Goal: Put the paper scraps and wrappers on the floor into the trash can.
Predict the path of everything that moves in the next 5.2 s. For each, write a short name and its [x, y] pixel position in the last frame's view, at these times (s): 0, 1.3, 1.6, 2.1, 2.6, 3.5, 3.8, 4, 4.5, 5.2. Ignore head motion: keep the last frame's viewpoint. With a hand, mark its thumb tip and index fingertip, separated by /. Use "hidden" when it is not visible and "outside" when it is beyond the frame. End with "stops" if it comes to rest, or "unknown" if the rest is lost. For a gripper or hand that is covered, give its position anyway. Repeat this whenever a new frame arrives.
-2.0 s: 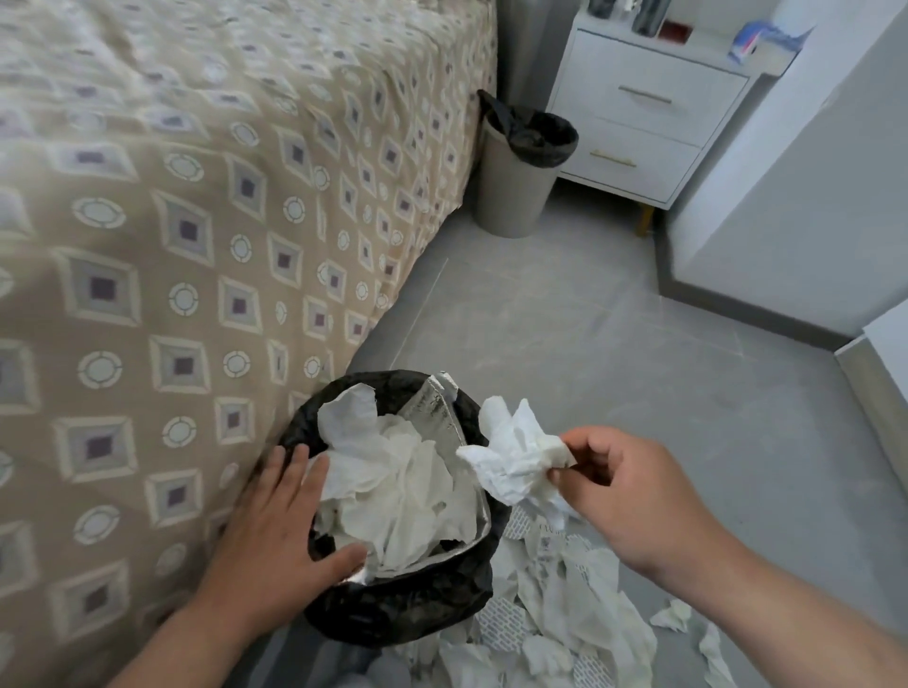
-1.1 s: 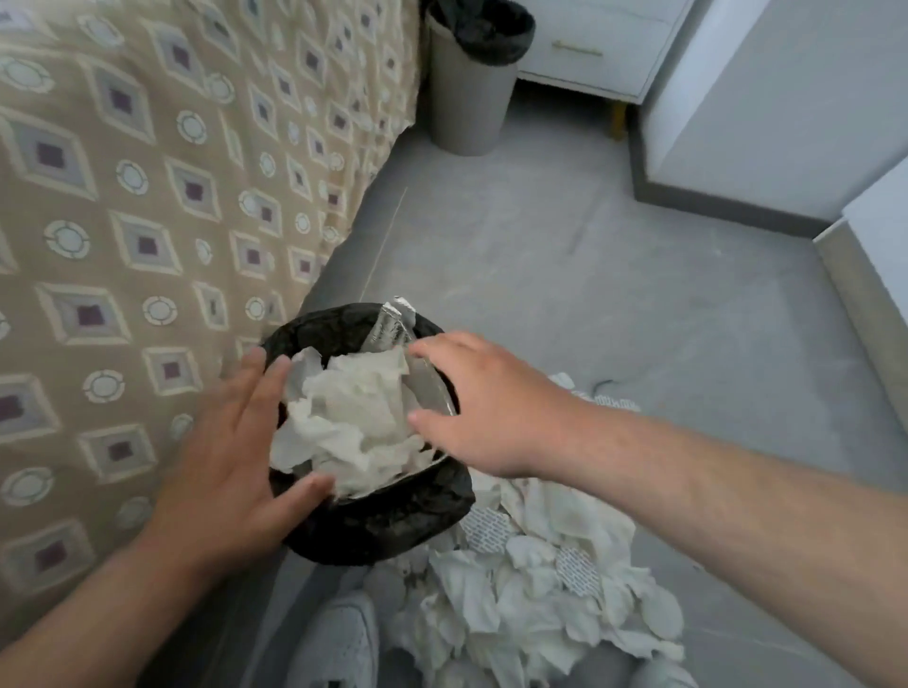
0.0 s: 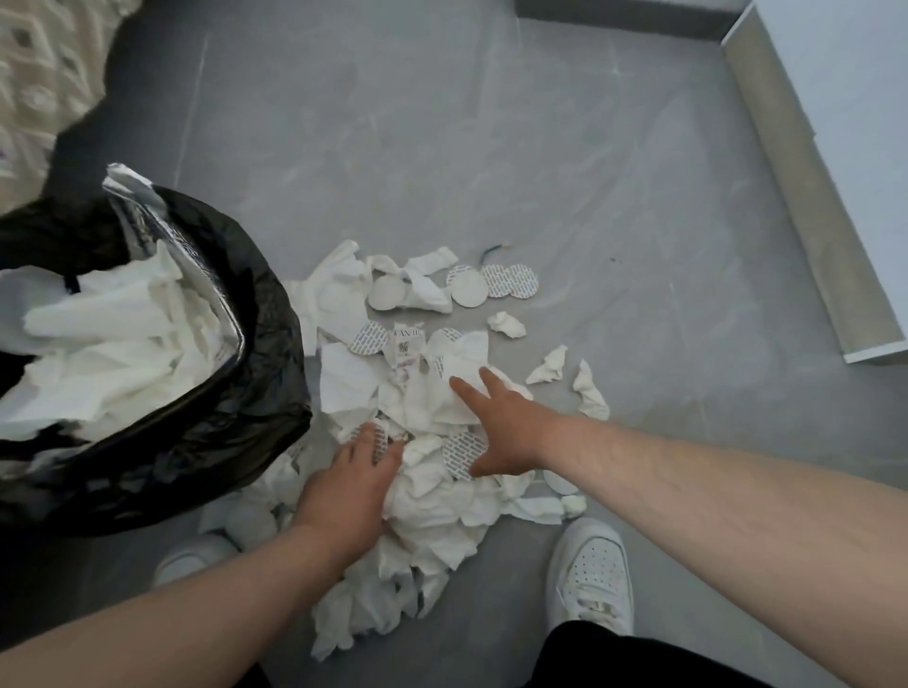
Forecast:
bunch of large white tissues: [390, 461] [194, 252] outside [113, 323] [54, 333] hidden hidden hidden hidden hidden
white tissues with a printed round seal: [454, 411] [479, 181] [391, 210] [393, 220] [365, 234] [63, 323] [100, 339] [130, 316] stops
bunch of white tissue scraps: hidden hidden hidden hidden hidden hidden hidden hidden [378, 378] [373, 401]
left hand: [383, 499]/[402, 426] [148, 246]/[148, 252] outside [27, 351]/[22, 277] outside outside outside outside [474, 422]/[464, 376] [390, 447]/[407, 408]
right hand: [471, 471]/[450, 373] [509, 226]/[513, 224] [416, 251]/[423, 251] [407, 247]/[406, 243] [373, 262]/[367, 251] [86, 365]/[43, 268] [108, 395]/[110, 313] [73, 323]/[68, 230] [559, 366]/[553, 337] [538, 458]/[520, 403]

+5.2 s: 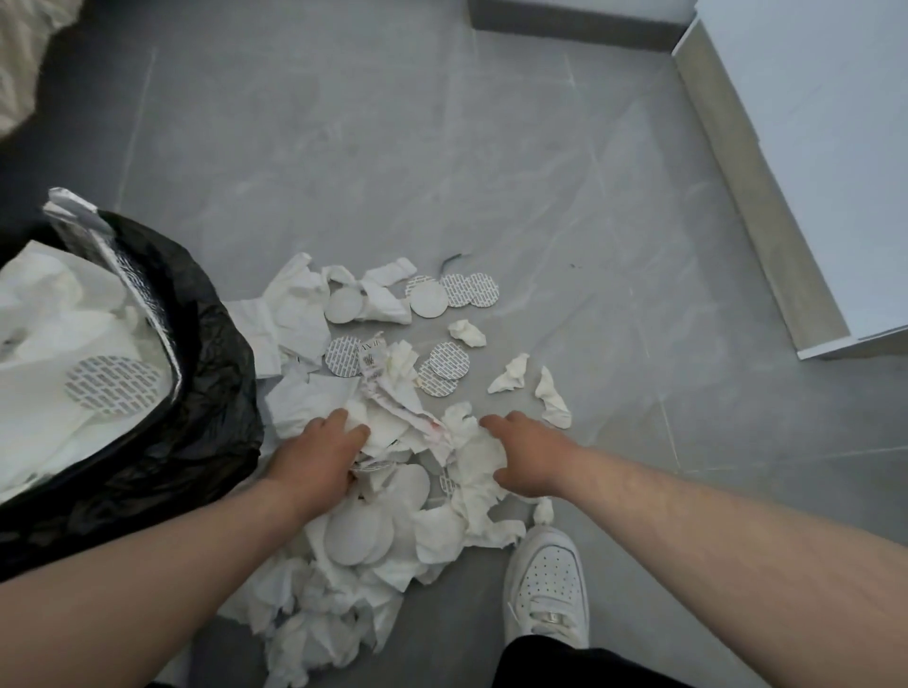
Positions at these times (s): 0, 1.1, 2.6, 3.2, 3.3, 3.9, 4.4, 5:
bunch of white tissue scraps: [329, 418] [331, 345] outside hidden hidden hidden hidden hidden
bunch of crumpled white tissues: [472, 457] [454, 250] [5, 378] [77, 396] [70, 397] [40, 379] stops
bunch of tissues and round seals: [355, 539] [355, 539] [355, 539] [355, 539] [355, 539] [355, 539] [355, 539] [347, 519]
left hand: [347, 465]/[365, 424] [296, 335]/[304, 324] outside outside outside [183, 490]/[225, 430] [377, 532]/[332, 455] [334, 501]/[349, 456]
right hand: [498, 469]/[481, 414] [490, 248]/[493, 242] outside [50, 462]/[59, 325] [39, 468]/[53, 329] [450, 419]/[456, 384] [457, 497]/[445, 445] [442, 503]/[438, 474]

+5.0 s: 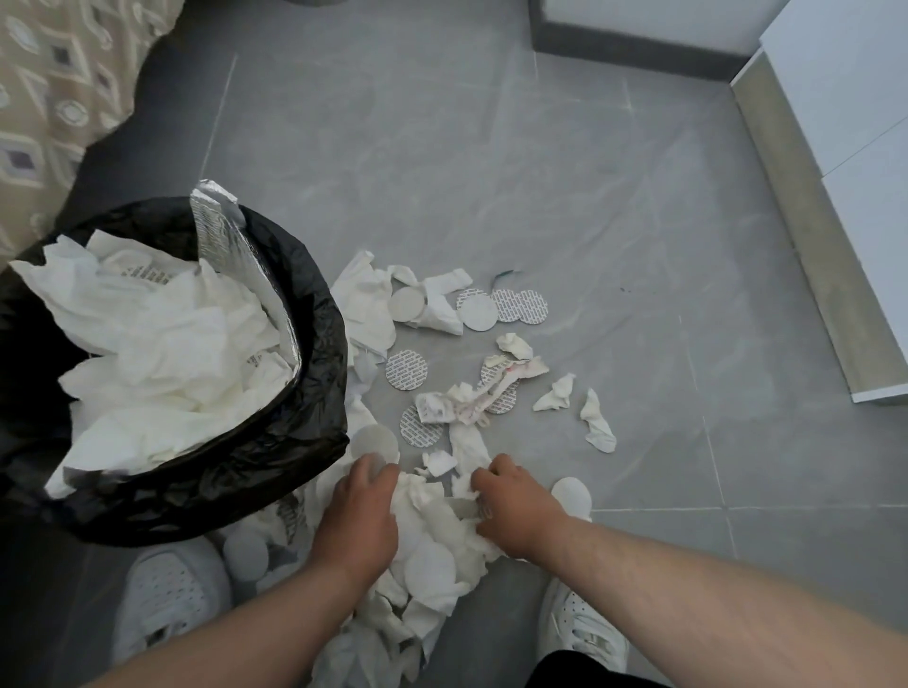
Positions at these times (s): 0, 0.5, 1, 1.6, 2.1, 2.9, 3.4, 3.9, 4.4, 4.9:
bunch of tissues and round seals: [397, 525] [432, 479] [409, 296] outside [154, 342] [20, 338] hidden hidden hidden hidden
long tissue bunched with round seals: [471, 504] [550, 459] [627, 346] [449, 311] [419, 311] [97, 303] [139, 347] [187, 324] stops
left hand: [382, 505]/[397, 462] [394, 448]/[426, 415] [369, 259]/[357, 184] outside [215, 368]/[195, 314] outside outside/[12, 295] [19, 338]/[33, 284] [424, 515]/[439, 462] [422, 517]/[348, 460]
right hand: [484, 517]/[480, 488] [543, 447]/[536, 434] [615, 339]/[602, 310] [454, 310]/[442, 282] [426, 314]/[410, 284] [93, 268]/[97, 234] [126, 406]/[134, 268] [127, 336]/[137, 221] [573, 428]/[559, 396] [495, 549]/[478, 481]

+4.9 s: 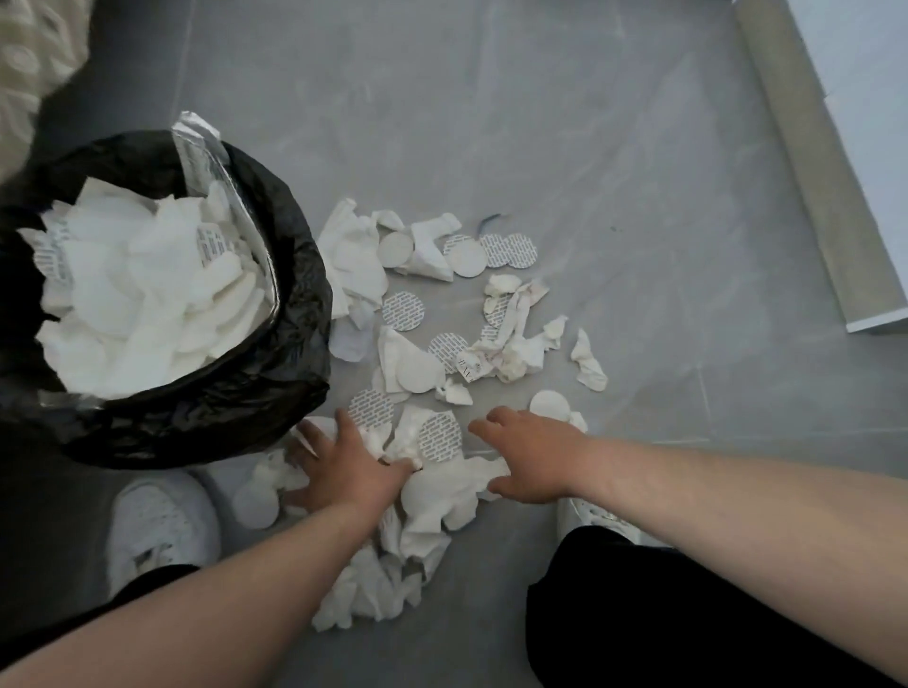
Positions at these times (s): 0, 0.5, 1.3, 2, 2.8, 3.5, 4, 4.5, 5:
small wad of white tissue: [319, 461] [352, 439] [454, 307] [185, 313] hidden hidden hidden hidden hidden
crumpled strip of white tissue: [447, 494] [447, 494] [505, 315] [306, 219] [168, 275] [168, 275] [168, 275] [168, 275] hidden
printed round seals with a tissue wad: hidden hidden hidden [428, 412] [428, 412] [428, 412] [421, 403] [454, 395] [296, 138]
white printed wrapper with green patch: [508, 323] [508, 323] [508, 323] [508, 323] [508, 323] [508, 323] [500, 342] [525, 352] [520, 140]
left hand: [416, 457]/[341, 407] [339, 453]/[351, 437] [453, 323]/[467, 315] [143, 326]/[121, 261] outside/[21, 236] [464, 408]/[449, 322] [424, 422]/[443, 382] [443, 391]/[458, 360] [312, 143]/[296, 47]
right hand: [487, 481]/[469, 421] [463, 504]/[437, 422] [511, 339]/[488, 328] [290, 210]/[285, 219] [150, 268]/[130, 186] [566, 363]/[566, 329] [529, 389]/[489, 340] [541, 361]/[526, 354] [491, 183]/[494, 154]

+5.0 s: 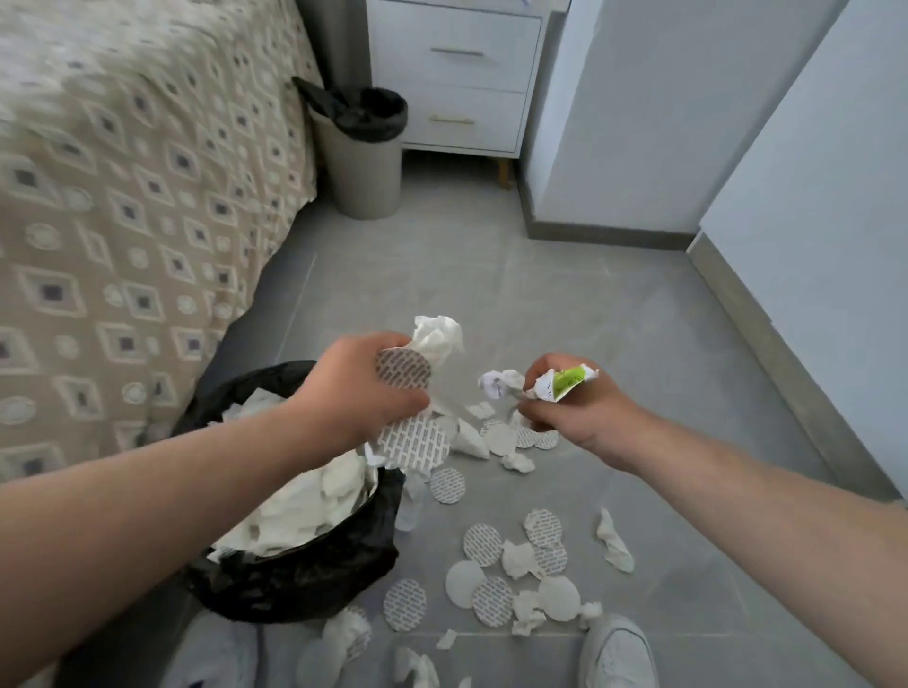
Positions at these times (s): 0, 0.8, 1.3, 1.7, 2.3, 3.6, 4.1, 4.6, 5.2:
printed round seals with a tissue wad: [416, 390] [299, 506] stops
white printed wrapper with green patch: [542, 383] [388, 395] [257, 456] [254, 465] [264, 475] stops
small tissue bunch with round seals: [338, 641] [338, 641] [338, 641] [338, 641] [338, 641] [338, 641] [445, 672] [503, 492] [234, 403]
bunch of printed round seals and paper: [482, 575] [482, 575] [482, 575] [482, 575] [482, 575] [482, 594] [492, 573] [518, 427] [484, 411]
left hand: [431, 399]/[430, 357] [219, 451]/[199, 394] [201, 480]/[187, 420] [213, 474]/[189, 406] [362, 687]/[359, 679] outside/[425, 604] outside [479, 503]/[489, 498] [228, 430]/[214, 439]
right hand: [525, 409]/[527, 396] [347, 431]/[348, 405] [241, 444]/[263, 392] [239, 502]/[266, 395] [522, 475]/[516, 485] [516, 646]/[454, 552] [510, 579]/[494, 567] [517, 437]/[508, 406] [459, 407]/[454, 383]

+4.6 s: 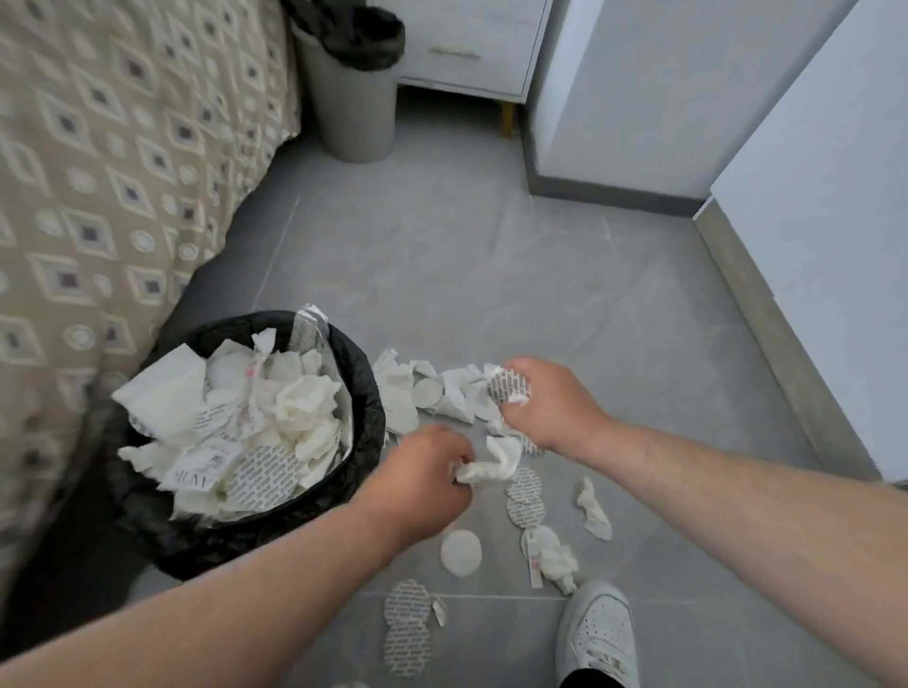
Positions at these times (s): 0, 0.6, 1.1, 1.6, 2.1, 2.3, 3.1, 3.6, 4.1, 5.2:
small tissue bunch with round seals: [487, 461] [199, 355] [173, 372] hidden hidden hidden hidden hidden hidden hidden
bunch of printed round seals and paper: [506, 393] [469, 374] [362, 385] [239, 401] [242, 428] [234, 422] [236, 409] stops
twisted tissues with a round seal: hidden hidden hidden hidden hidden hidden outside outside outside [387, 645]
small stack of printed round seals: [407, 624] [407, 624] [407, 624] [407, 624] [407, 624] [407, 624] [407, 624] [406, 621] [439, 577] [459, 621]
left hand: [460, 471]/[472, 466] [180, 382]/[160, 393] [161, 405]/[155, 354] [144, 437]/[147, 385] [149, 446]/[146, 388] [158, 442]/[159, 392] outside/[346, 668] outside/[357, 675] outside/[363, 675] [382, 679]/[372, 607]
right hand: [505, 404]/[497, 370] [443, 369]/[439, 342] [318, 371]/[331, 314] [225, 427]/[246, 354] [208, 490]/[256, 399] [207, 470]/[253, 376] [497, 568]/[500, 515] [399, 656]/[413, 551] [433, 600]/[451, 538] [469, 620]/[460, 609]

